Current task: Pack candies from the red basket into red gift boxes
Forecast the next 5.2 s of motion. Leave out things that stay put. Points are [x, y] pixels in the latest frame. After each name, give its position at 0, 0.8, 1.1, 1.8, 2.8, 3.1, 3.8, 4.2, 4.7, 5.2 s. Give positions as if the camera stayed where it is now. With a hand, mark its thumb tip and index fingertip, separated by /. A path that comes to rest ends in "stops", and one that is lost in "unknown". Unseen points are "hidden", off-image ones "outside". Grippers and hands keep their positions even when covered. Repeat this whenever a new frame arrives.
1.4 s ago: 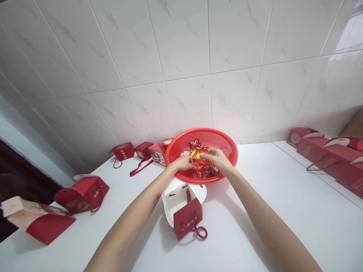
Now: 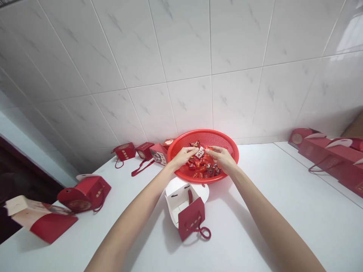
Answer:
red gift box with white lining and cord handles: [187, 209] [187, 209] [187, 209] [187, 209] [187, 209] [187, 209] [187, 209] [187, 217] stops
handful of red wrapped candies: [209, 152] [211, 154] [211, 154] [213, 155] [216, 154] [216, 154] [224, 148] [212, 158] [194, 160] [194, 207]
left hand: [203, 149]/[201, 155] [197, 182]/[202, 173] [193, 178]/[200, 176] [200, 182]/[206, 174] [198, 167]/[206, 165] [197, 176]/[202, 171] [187, 147]/[186, 156] [181, 202]/[185, 183] [178, 229]/[185, 199] [179, 227]/[183, 190]
right hand: [203, 149]/[204, 149] [209, 146]/[214, 149] [208, 146]/[214, 149] [210, 148]/[213, 149] [212, 147]/[214, 149] [213, 148]/[214, 148] [220, 133]/[217, 139] [203, 137]/[204, 148] [182, 161]/[187, 167] [179, 181]/[184, 185]

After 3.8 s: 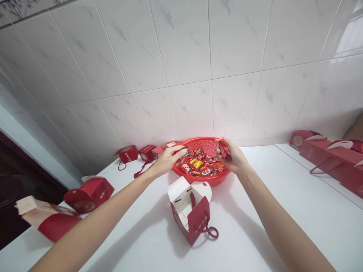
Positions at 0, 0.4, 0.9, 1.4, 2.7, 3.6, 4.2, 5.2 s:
red gift box with white lining and cord handles: [191, 212] [193, 215] [195, 217] [196, 216] [196, 212] [183, 222] [190, 224] [193, 219]
handful of red wrapped candies: [224, 150] [212, 160] [194, 162] [195, 208] [195, 208] [195, 208] hidden hidden
left hand: [188, 150]/[187, 158] [182, 203]/[186, 185] [179, 230]/[185, 201] [180, 228]/[184, 191] [179, 210]/[183, 207] [167, 202]/[171, 207] [173, 222]/[173, 219] [183, 221]/[186, 199]
right hand: [220, 136]/[217, 141] [203, 140]/[204, 150] [182, 163]/[187, 169] [180, 182]/[185, 186] [209, 212]/[208, 202] [205, 209]/[211, 214] [202, 207]/[203, 200] [194, 217]/[198, 210]

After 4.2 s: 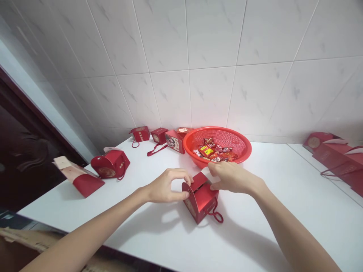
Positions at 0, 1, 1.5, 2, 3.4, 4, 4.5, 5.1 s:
red gift box with white lining and cord handles: [200, 198] [203, 195] [206, 197] [208, 196] [212, 195] [214, 195] [216, 195] [217, 196]
left hand: [189, 193]/[189, 190] [196, 194]/[199, 177] [199, 201]/[205, 182] [192, 192]/[203, 198] [198, 185]/[206, 181] [200, 187]/[208, 182] [200, 189]/[210, 184] [200, 191]/[211, 185]
right hand: [215, 185]/[217, 179] [209, 191]/[212, 187] [212, 197]/[210, 196] [215, 185]/[218, 196] [214, 190]/[211, 195] [216, 190]/[212, 193] [219, 194]/[217, 200] [216, 189]/[216, 195]

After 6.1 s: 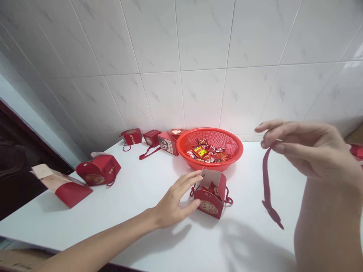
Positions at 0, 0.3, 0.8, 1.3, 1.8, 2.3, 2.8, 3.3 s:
red strap: [267, 190] [238, 198] [233, 187] [232, 200] [232, 183] [213, 176] [216, 180] [220, 177]
left hand: [196, 200]/[204, 179] [200, 205]/[209, 198] [200, 200]/[204, 203] [197, 193]/[205, 182] [196, 196]/[206, 172] [198, 194]/[203, 173] [199, 196]/[207, 186] [199, 195]/[202, 176]
right hand: [270, 145]/[272, 144] [237, 181]/[223, 188] [237, 173]/[219, 175] [232, 182]/[218, 190] [235, 170]/[223, 174] [221, 163]/[213, 164] [224, 172]/[217, 174] [201, 198]/[195, 187]

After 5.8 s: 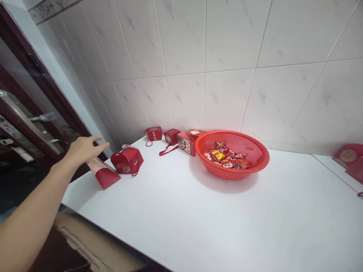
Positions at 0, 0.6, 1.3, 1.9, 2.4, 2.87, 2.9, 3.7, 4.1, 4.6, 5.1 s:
cream and red gift box with cartoon couple: hidden [104, 193] [225, 204] [210, 207] [211, 210] stops

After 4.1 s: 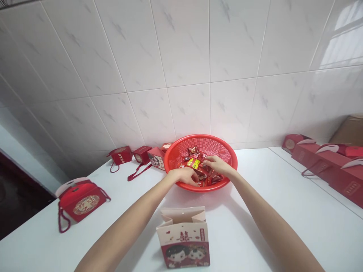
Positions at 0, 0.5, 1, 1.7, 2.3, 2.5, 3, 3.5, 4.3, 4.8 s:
handful of red and orange wrapped candies: [204, 163] [207, 158] [205, 160] [213, 155] [212, 155] [212, 155] [211, 156] [210, 157] [218, 155] [219, 154]
left hand: [196, 188]/[197, 188] [202, 164]/[193, 170] [202, 161]/[200, 163] [193, 184]/[200, 180] [204, 158]/[200, 160] [205, 158]/[202, 159] [203, 158]/[201, 161] [207, 158]/[208, 163] [203, 162]/[205, 160] [202, 150]/[201, 150]
right hand: [203, 163]/[202, 165] [205, 154]/[204, 157] [200, 165]/[200, 164] [205, 156]/[211, 156] [207, 152]/[211, 153] [207, 152]/[210, 152] [205, 152]/[208, 154] [204, 155]/[209, 155] [213, 148]/[215, 147] [214, 146]/[215, 145]

